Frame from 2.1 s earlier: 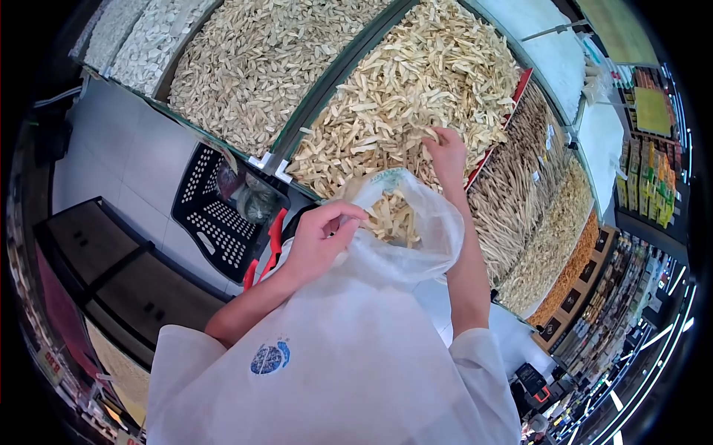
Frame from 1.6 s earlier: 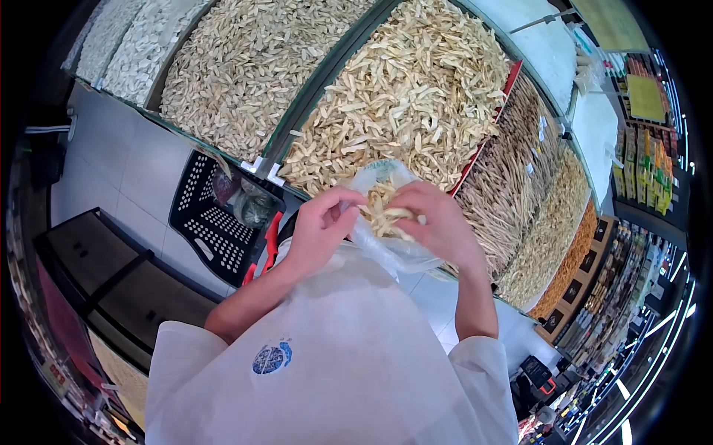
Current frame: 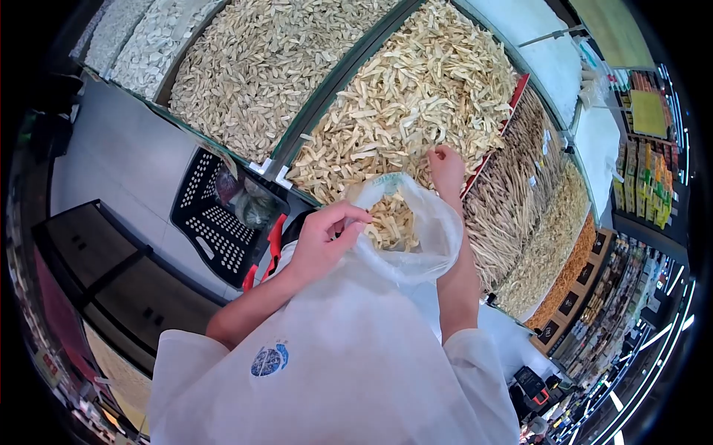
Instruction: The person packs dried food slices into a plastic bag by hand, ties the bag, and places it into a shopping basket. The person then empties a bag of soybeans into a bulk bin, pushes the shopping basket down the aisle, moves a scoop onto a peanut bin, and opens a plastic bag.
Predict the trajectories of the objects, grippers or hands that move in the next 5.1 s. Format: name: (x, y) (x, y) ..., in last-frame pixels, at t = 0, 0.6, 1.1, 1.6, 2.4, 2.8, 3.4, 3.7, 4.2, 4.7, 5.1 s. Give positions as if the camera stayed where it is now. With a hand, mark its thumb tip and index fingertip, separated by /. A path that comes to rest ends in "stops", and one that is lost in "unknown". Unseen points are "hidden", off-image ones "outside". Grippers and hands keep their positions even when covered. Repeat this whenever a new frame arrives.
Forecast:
clear plastic bag of dried slices: (401, 227) (402, 227) (404, 223) (399, 224) (406, 225) (411, 222) (404, 227) (407, 222) (403, 225) (419, 225) (410, 223)
left hand: (359, 227)/(367, 221) (363, 223)/(371, 219) (369, 222)/(379, 219) (361, 220)/(368, 217) (363, 220)/(370, 216) (375, 221)/(383, 217) (363, 222)/(371, 219) (372, 215)/(379, 213) (366, 217)/(373, 212) (378, 223)/(386, 210) (357, 243)/(356, 181)
right hand: (430, 152)/(435, 154) (438, 158)/(441, 156) (436, 192)/(439, 180) (437, 134)/(439, 134) (442, 140)/(447, 143) (429, 177)/(437, 165) (407, 131)/(412, 112) (444, 164)/(446, 139) (430, 230)/(431, 207) (486, 225)/(486, 218) (432, 248)/(442, 224)

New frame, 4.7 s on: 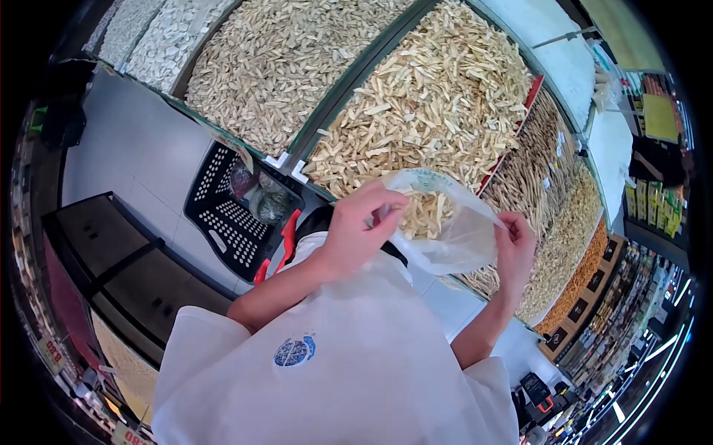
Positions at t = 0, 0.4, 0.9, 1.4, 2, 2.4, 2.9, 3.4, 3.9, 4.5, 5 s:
clear plastic bag of dried slices: (435, 220) (424, 220) (404, 205) (425, 247) (401, 297) (378, 294) (346, 295) (370, 288) (457, 255) (431, 240) (433, 243)
small bunch of pale dried slices: hidden hidden hidden hidden hidden hidden hidden (405, 184) (523, 230) (431, 250) hidden
left hand: (394, 216)/(403, 203) (372, 238)/(372, 175) (432, 231)/(442, 191) (456, 280)/(470, 262) (403, 315)/(371, 259) (376, 320)/(373, 295) (362, 319)/(362, 291) (382, 314)/(390, 286) (442, 274)/(460, 230) (403, 262)/(403, 246) (405, 266)/(401, 240)
right hand: (501, 223)/(500, 216) (446, 245)/(456, 222) (434, 235)/(445, 214) (409, 258)/(426, 222) (386, 324)/(382, 303) (455, 225)/(460, 215) (430, 185)/(432, 175) (411, 187)/(410, 181) (527, 223)/(531, 215) (439, 260)/(436, 244) (452, 247)/(467, 220)

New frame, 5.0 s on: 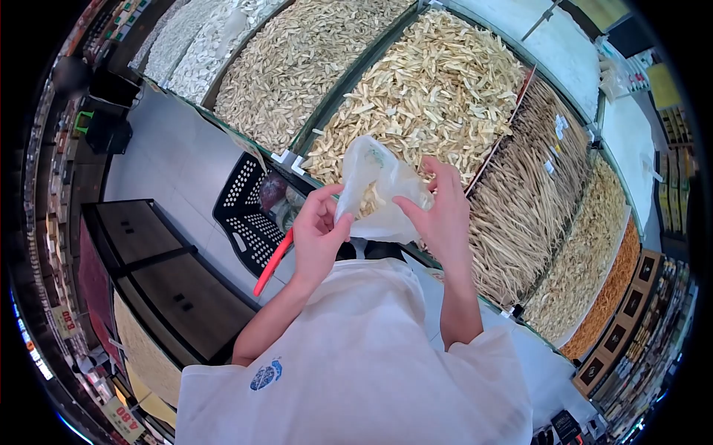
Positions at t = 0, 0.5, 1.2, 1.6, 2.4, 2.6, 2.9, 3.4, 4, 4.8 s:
clear plastic bag of dried slices: (379, 194) (389, 181) (382, 219) (327, 277) (325, 254) (311, 213) (321, 194) (238, 223) (197, 213) (178, 252)
left hand: (350, 215)/(343, 188) (367, 230)/(342, 168) (426, 264)/(437, 240) (386, 235)/(392, 223) (310, 208)/(332, 204) (250, 183)/(265, 160) (251, 214)/(281, 201) (243, 208)/(270, 186) (212, 243)/(222, 234) (175, 235)/(185, 218)
right hand: (405, 203)/(416, 172) (439, 211)/(439, 206) (374, 233)/(389, 192) (326, 289)/(304, 253) (322, 230)/(314, 227) (320, 206)/(314, 190) (300, 185)/(295, 162) (258, 248)/(243, 232) (199, 236)/(188, 218) (157, 222)/(154, 214)

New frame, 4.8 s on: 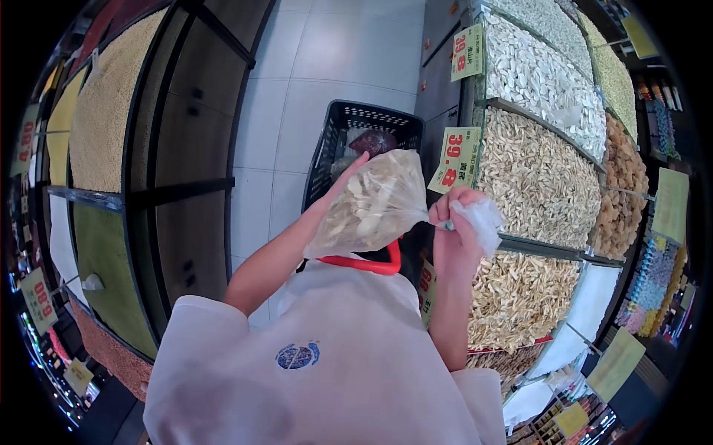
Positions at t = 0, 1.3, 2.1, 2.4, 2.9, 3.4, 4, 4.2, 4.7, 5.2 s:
clear plastic bag of dried slices: (373, 206) (371, 222) (431, 239) (422, 236) (417, 240) (407, 218) (375, 173) (377, 175) (376, 181) (351, 172)
left hand: (367, 153)/(400, 167) (370, 194)/(387, 198) unknown
right hand: (447, 210)/(459, 201) (417, 217)/(422, 210) (425, 234)/(435, 227) (447, 236)/(457, 232) (444, 232)/(456, 225) (432, 175)/(439, 165) (418, 228)/(407, 220) (452, 227)/(447, 219) (437, 161)/(436, 154) (369, 154)/(367, 149)

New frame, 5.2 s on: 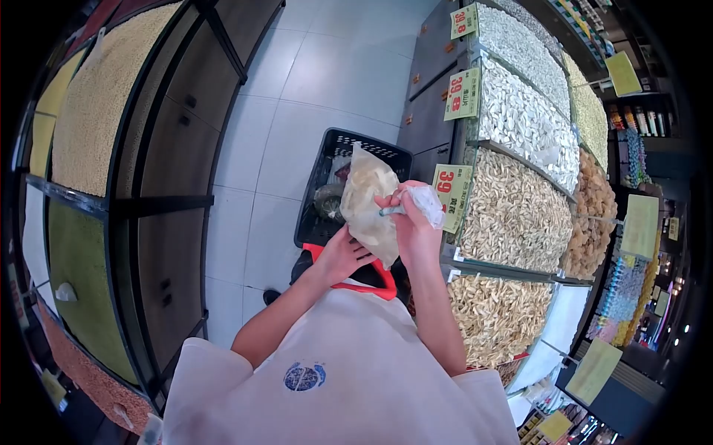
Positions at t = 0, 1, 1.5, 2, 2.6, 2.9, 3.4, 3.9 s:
clear plastic bag of dried slices: (372, 205) (396, 208) (381, 223) (377, 226) (381, 206) (383, 191) (400, 199) (438, 191)
black shopping basket with red handle: (348, 191) (348, 191) (348, 191) (348, 191) (348, 191) (348, 191) (348, 191) (362, 172)
left hand: (350, 223)/(369, 224) (382, 224)/(402, 232) (400, 240)/(410, 209) (377, 214)/(405, 209) (380, 183)/(369, 155) (389, 189)/(371, 150) (361, 167)/(369, 154) (388, 267)/(398, 257)
right hand: (404, 192)/(401, 187) (436, 223)/(435, 215) (450, 240)/(452, 224) (443, 238)/(450, 212) (413, 229)/(431, 191) (409, 221)/(430, 192) (424, 225)/(438, 195) (465, 198)/(454, 188)

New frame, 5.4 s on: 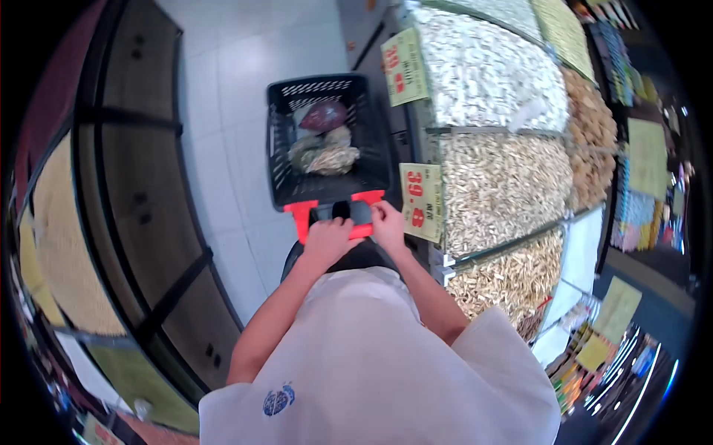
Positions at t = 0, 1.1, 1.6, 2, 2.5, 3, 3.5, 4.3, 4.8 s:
black shopping basket with red handle: (326, 141) (375, 71) (375, 70) (371, 73) (384, 78) (363, 53) (324, 35) (235, 17) (177, 15)
left hand: (362, 241)/(346, 229) (346, 122)/(334, 116) (340, 115)/(325, 113) (336, 116)/(323, 108) (347, 116)/(333, 110) (349, 116)/(333, 110) (344, 100)/(329, 93) (302, 11)/(298, 8) (216, 15)/(219, 16)
right hand: (373, 209)/(374, 209) (607, 193)/(609, 194) (650, 375)/(654, 371) (588, 327)/(595, 328) (547, 292)/(550, 292) (494, 154)/(495, 148) (351, 82)/(366, 84) outside outside

